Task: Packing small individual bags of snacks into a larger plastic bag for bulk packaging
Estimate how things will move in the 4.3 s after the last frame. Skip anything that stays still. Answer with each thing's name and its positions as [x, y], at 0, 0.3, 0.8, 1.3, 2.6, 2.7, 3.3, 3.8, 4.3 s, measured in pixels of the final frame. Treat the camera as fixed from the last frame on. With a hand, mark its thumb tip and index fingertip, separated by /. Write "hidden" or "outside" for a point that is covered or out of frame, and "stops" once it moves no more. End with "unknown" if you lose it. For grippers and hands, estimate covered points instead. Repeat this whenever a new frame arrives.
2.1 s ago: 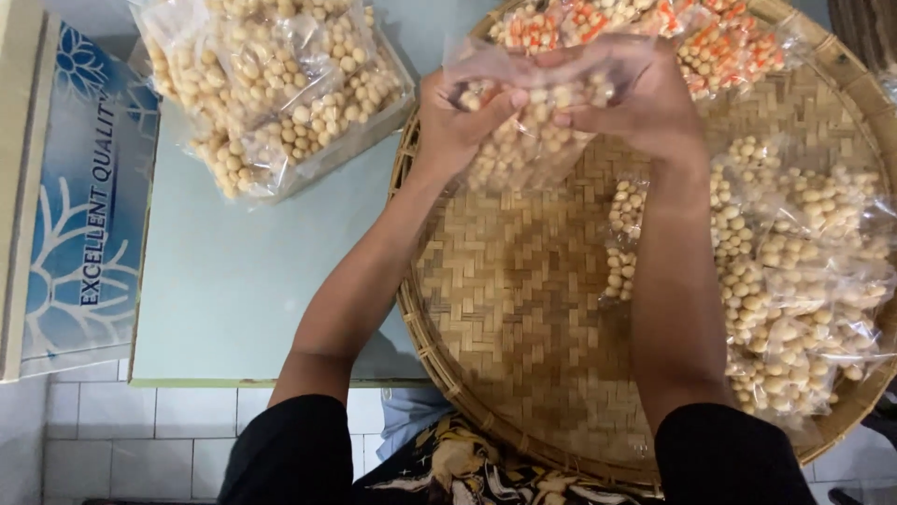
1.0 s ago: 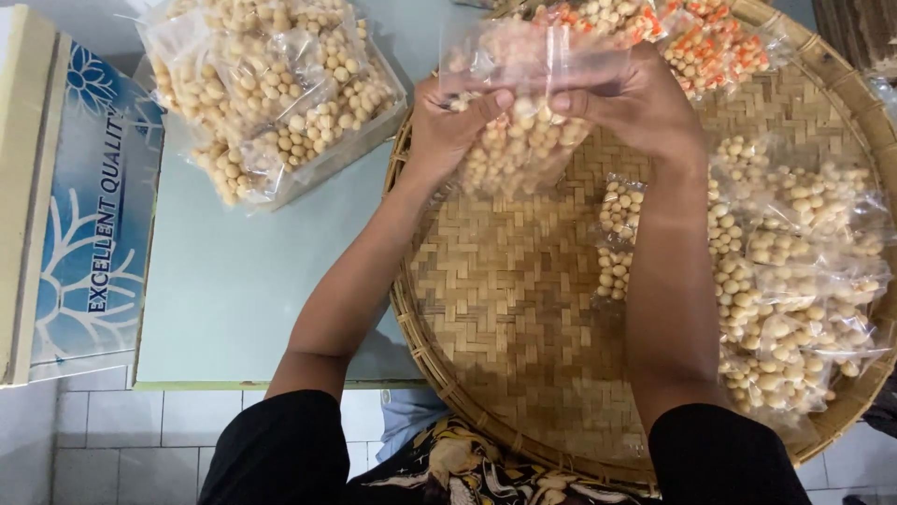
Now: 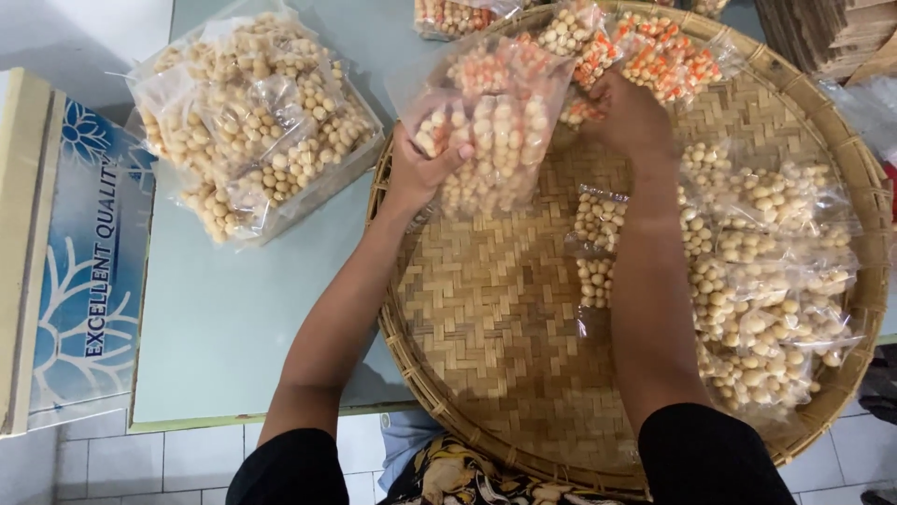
large clear bag filled with snack packets: [488, 133] [486, 134] [482, 132] [491, 139] [477, 161] [485, 155] [488, 159] [482, 161] [485, 174]
small snack packet with orange print: [580, 107] [632, 61] [693, 28] [645, 43] [483, 137] [504, 136] [511, 141] [487, 137] [495, 176]
left hand: [473, 145]/[468, 104] [472, 145]/[469, 106] [476, 148]/[411, 47] [452, 120]/[456, 118] [465, 178]/[462, 174] [466, 183]/[461, 164] [459, 171]/[462, 179] [456, 177]/[458, 181] [467, 185]/[466, 189]
right hand: [580, 135]/[592, 104] [633, 74]/[633, 26] [681, 14]/outside [627, 46]/outside [505, 147]/[474, 103] [503, 153]/[501, 85] [527, 136]/[522, 116] [510, 131]/[508, 138] [526, 131]/[520, 140]

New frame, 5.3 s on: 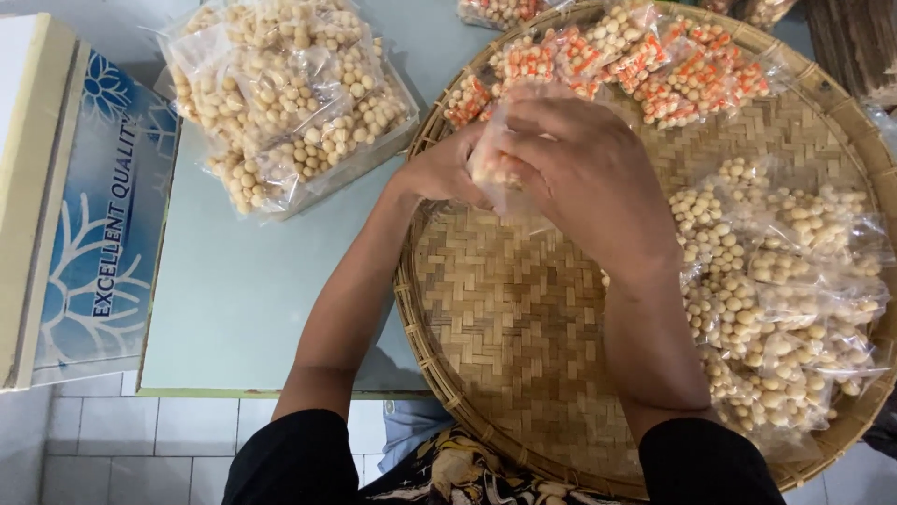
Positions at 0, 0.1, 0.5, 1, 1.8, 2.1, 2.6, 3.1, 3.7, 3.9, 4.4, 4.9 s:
large clear bag filled with snack packets: [516, 171] [520, 165] [538, 142] [530, 136] [543, 139] [547, 151] [543, 137] [538, 136] [543, 137] [535, 142] [513, 142] [488, 141]
small snack packet with orange print: [499, 161] [510, 156] [508, 130] [507, 117] [512, 122] [514, 144] hidden hidden [508, 119] [508, 116] [491, 128] [468, 123]
small snack packet with orange print: hidden hidden hidden hidden [685, 11] [563, 77] [550, 125] [537, 127] [578, 122] [570, 115] [546, 122] [517, 117]
left hand: [501, 207]/[529, 148] [501, 210]/[529, 144] [502, 193]/[520, 116] [498, 172]/[503, 92] [541, 173]/[534, 92] [545, 172]/[533, 146] [543, 160]/[516, 152] [540, 155]/[507, 152] [531, 152]/[475, 2] [526, 126]/[534, 82] [490, 88]/[506, 76] [476, 59]/[486, 58]
right hand: [505, 163]/[503, 146] [510, 189]/[505, 137] [743, 13]/[718, 22] [582, 117]/[578, 111] [668, 36]/outside [571, 101]/[612, 81] [557, 158]/[560, 117] [545, 153]/[550, 125] [561, 184]/[604, 20] [567, 143]/[578, 33] [567, 74]/[555, 70] [530, 77]/[519, 71]

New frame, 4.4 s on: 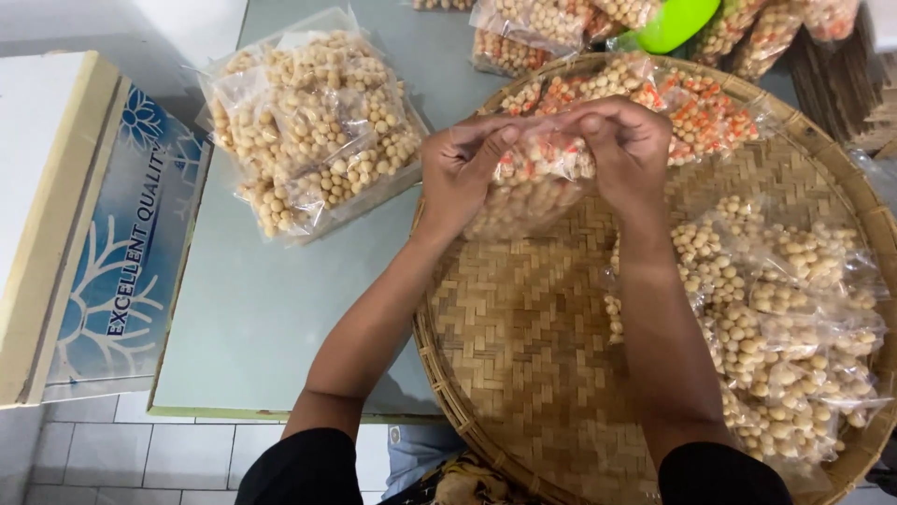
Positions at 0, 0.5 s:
large clear bag filled with snack packets: [533, 175] [510, 174]
small snack packet with orange print: [513, 163] [493, 157]
small snack packet with orange print: [563, 159] [537, 153]
left hand: [515, 128]/[529, 118] [504, 103]/[512, 102]
right hand: [583, 117]/[570, 113] [549, 119]/[539, 114]

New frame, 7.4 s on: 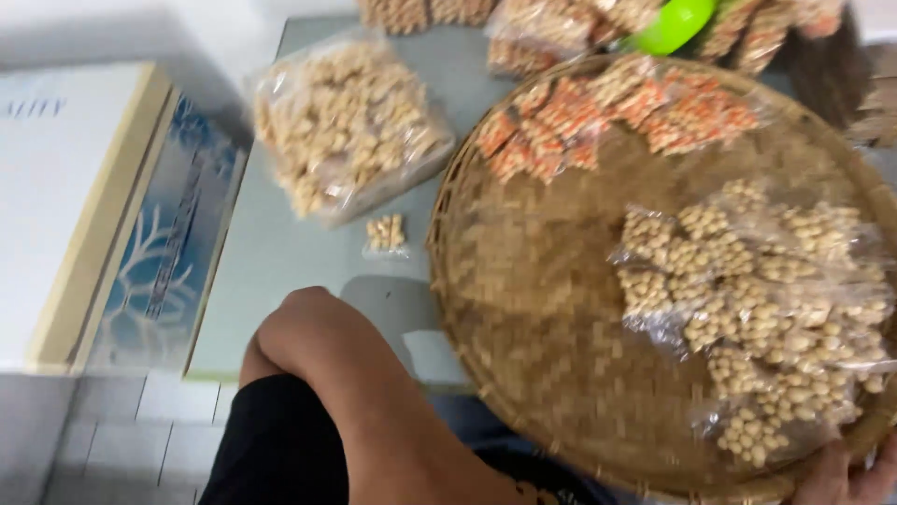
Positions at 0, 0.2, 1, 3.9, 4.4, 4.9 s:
small clear packet of plain snack balls: [385, 234] [385, 234] [386, 239] hidden [405, 223] [405, 223]
large clear plastic bag: hidden hidden hidden [634, 136] [524, 134] [609, 218]
right hand: [869, 445]/outside [841, 435]/[875, 429] [872, 424]/outside [704, 232]/[701, 230] [591, 261]/[589, 245] [644, 231]/[652, 233]

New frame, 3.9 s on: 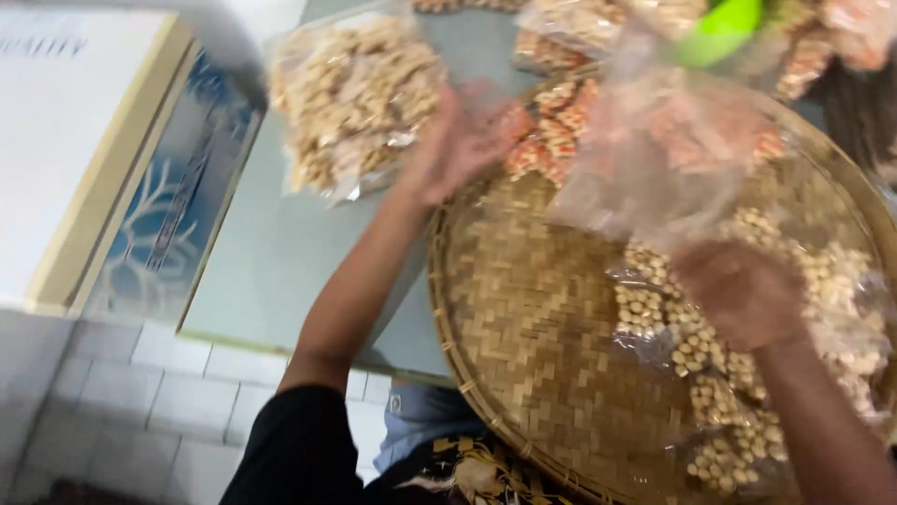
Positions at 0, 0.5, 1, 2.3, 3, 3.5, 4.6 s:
large clear plastic bag: [659, 147] [545, 132] [617, 230] [599, 211] [617, 237] [648, 305] [637, 301]
left hand: [446, 90]/[489, 79] [518, 124]/[531, 106] [564, 211]/[588, 196] [490, 133]/[519, 126] [527, 154]/[538, 151] [593, 247]/[588, 207] [594, 220]/[576, 206]
right hand: [713, 256]/[710, 253] [593, 270]/[593, 254] [651, 249]/[658, 252] [700, 303]/[677, 272] [634, 267]/[650, 252] [574, 292]/[604, 221] [553, 333]/[559, 256]

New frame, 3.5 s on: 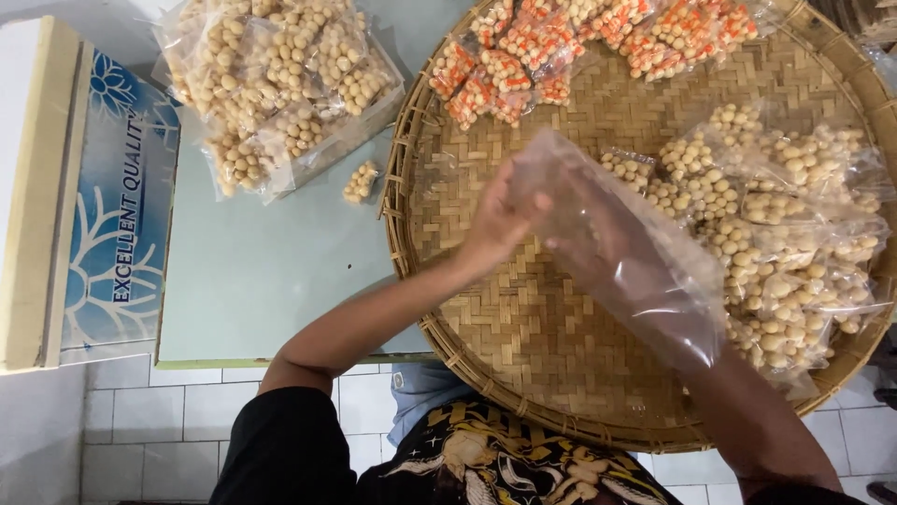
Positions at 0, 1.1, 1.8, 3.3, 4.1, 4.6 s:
large clear plastic bag: [617, 245] [605, 244] [598, 242] [485, 130] [406, 113] [400, 115]
left hand: [546, 197]/[539, 148] [542, 166]/[528, 150] [528, 162]/[506, 143] [387, 70]/[405, 89] [293, 93]/[357, 63] [291, 95]/[349, 61]
right hand: [536, 248]/[556, 163] [522, 296]/[516, 211] [544, 272]/[535, 210] [592, 241]/[581, 220] [502, 119]/[506, 65] [534, 64]/[535, 52]

